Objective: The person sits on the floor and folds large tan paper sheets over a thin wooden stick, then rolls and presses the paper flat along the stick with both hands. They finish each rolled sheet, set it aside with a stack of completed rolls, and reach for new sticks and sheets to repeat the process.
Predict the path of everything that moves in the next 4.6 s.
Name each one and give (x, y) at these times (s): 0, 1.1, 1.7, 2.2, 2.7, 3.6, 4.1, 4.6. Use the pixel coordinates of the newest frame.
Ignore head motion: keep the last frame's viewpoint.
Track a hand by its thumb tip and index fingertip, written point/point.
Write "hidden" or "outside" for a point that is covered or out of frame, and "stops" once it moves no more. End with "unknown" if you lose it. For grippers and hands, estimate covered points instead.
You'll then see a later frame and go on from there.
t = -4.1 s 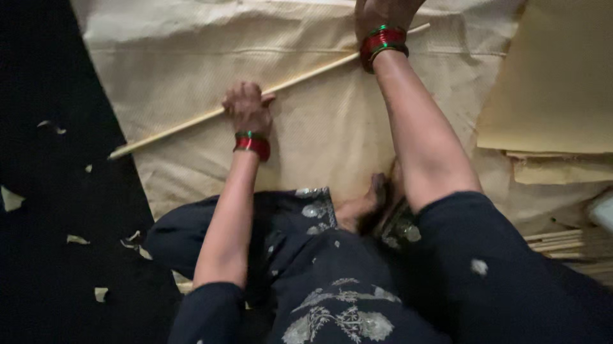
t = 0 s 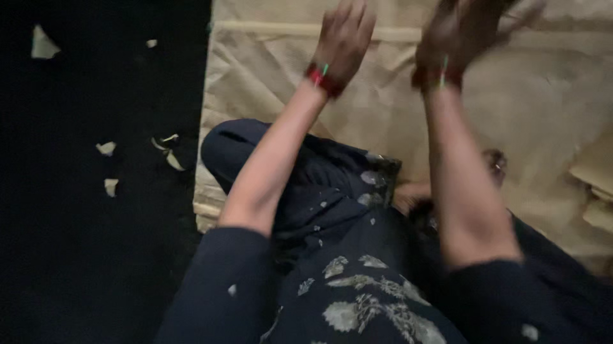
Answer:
tan paper rolled around a thin stick: (388, 33) (412, 69) (404, 58) (372, 51) (357, 38) (371, 48) (393, 43) (416, 15)
left hand: (369, 34)/(374, 6) (355, 60)/(361, 49) (372, 67)/(387, 39) (355, 66)/(365, 38) (338, 58)/(339, 30) (360, 70)/(365, 43) (377, 62)/(395, 25) (418, 41)/(419, 21)

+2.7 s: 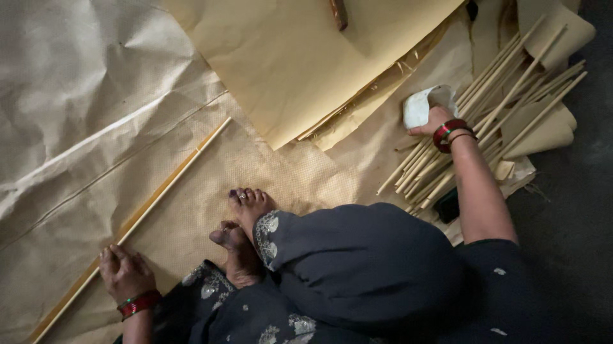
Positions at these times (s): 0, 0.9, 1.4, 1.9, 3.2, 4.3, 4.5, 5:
tan paper rolled around a thin stick: (132, 227) (134, 228) (127, 220) (150, 179) (134, 199) (133, 200) (137, 196) (150, 185)
left hand: (135, 248)/(112, 241) (147, 241)/(127, 231) (136, 234)/(111, 216) (168, 184)/(156, 178) (168, 170)/(145, 161) (174, 168)/(154, 159) (175, 168)/(155, 159) (195, 168)/(172, 160)
right hand: (408, 132)/(422, 111) (480, 91)/(477, 81) (432, 92)/(434, 86) (206, 99)/(168, 91) (73, 225)/(69, 254) (98, 212)/(90, 240) (122, 204)/(109, 227) (142, 175)/(132, 199)

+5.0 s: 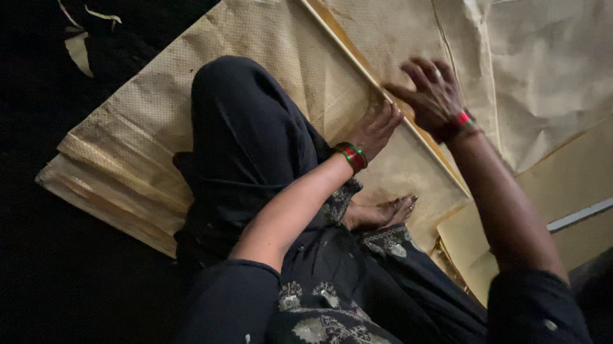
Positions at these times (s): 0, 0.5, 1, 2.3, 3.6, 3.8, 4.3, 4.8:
tan paper rolled around a thin stick: (385, 94) (382, 101) (373, 100) (358, 94) (358, 105) (357, 106) stops
left hand: (387, 132)/(398, 112) (373, 127)/(392, 106) (368, 121)/(389, 100) (316, 94)/(342, 75) (340, 120)/(364, 100) (339, 120)/(362, 103) (339, 122)/(363, 105) (343, 123)/(370, 106)
right hand: (414, 107)/(390, 90) (426, 125)/(402, 116) (438, 147)/(413, 134) (394, 295)/(404, 299) (392, 178)/(409, 168) (386, 173)/(410, 161) (392, 182)/(414, 172) (389, 179)/(416, 168)

